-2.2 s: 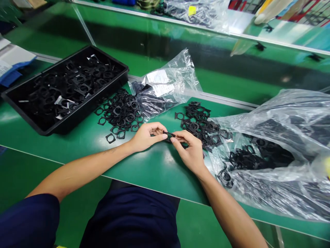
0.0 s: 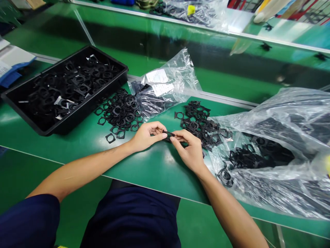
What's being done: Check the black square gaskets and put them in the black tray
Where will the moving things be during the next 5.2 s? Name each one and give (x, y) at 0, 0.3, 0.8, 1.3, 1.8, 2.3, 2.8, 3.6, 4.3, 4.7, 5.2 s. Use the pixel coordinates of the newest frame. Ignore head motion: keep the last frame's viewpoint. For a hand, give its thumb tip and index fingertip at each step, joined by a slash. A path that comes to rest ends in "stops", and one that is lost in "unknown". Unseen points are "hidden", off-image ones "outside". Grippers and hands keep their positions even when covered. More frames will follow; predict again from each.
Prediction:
left hand: (169, 135)/(165, 133) (169, 135)/(165, 133) (168, 135)/(165, 133) (168, 135)/(165, 134) (168, 136)/(165, 133) (169, 135)/(165, 133) (169, 135)/(166, 133) (168, 135)/(165, 137) (169, 135)/(167, 133) (169, 142)/(168, 138) (169, 137)/(169, 135)

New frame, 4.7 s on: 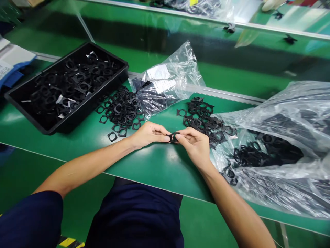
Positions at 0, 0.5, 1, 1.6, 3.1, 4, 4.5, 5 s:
left hand: (171, 140)/(170, 136) (171, 135)/(172, 133) (172, 135)/(171, 131) (173, 134)/(171, 130) (172, 134)/(168, 131) (171, 134)/(168, 133) (172, 132)/(167, 129) (170, 127)/(169, 131)

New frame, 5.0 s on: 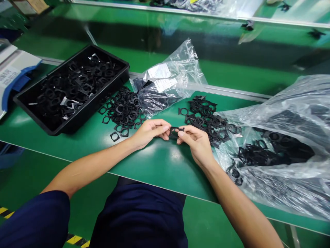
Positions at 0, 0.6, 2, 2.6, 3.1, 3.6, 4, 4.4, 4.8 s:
right hand: (177, 132)/(177, 131) (173, 135)/(177, 139) (174, 133)/(175, 134) (176, 133)/(174, 132) (175, 135)/(177, 133) (177, 134)/(176, 132) (177, 131)/(179, 131) (177, 131)/(179, 132) (196, 121)/(192, 116)

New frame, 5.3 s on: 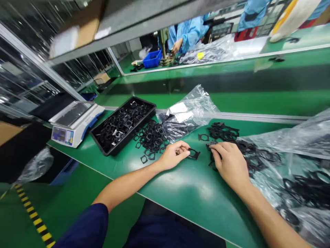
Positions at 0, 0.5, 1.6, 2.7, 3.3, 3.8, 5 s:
black square gasket: (193, 154) (135, 112) hidden hidden hidden hidden hidden
black square gasket: hidden hidden (198, 162) (191, 157) (191, 161) (190, 161) (192, 165)
left hand: (190, 149)/(188, 149) (132, 109)/(132, 108) (161, 127)/(162, 127) (186, 152)/(189, 152) (189, 155)/(189, 155) (189, 156)/(187, 157) (188, 162)/(187, 163)
right hand: (212, 148)/(206, 147) (214, 150)/(204, 146) (198, 160)/(191, 158) (194, 162)/(194, 154) (191, 165)/(194, 158) (191, 164)/(193, 158) (194, 166)/(191, 164)

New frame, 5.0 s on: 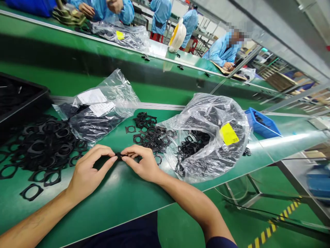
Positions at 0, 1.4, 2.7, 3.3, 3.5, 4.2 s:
right hand: (121, 157)/(119, 155) (118, 150)/(125, 154) (120, 155)/(120, 154) (122, 153)/(123, 155) stops

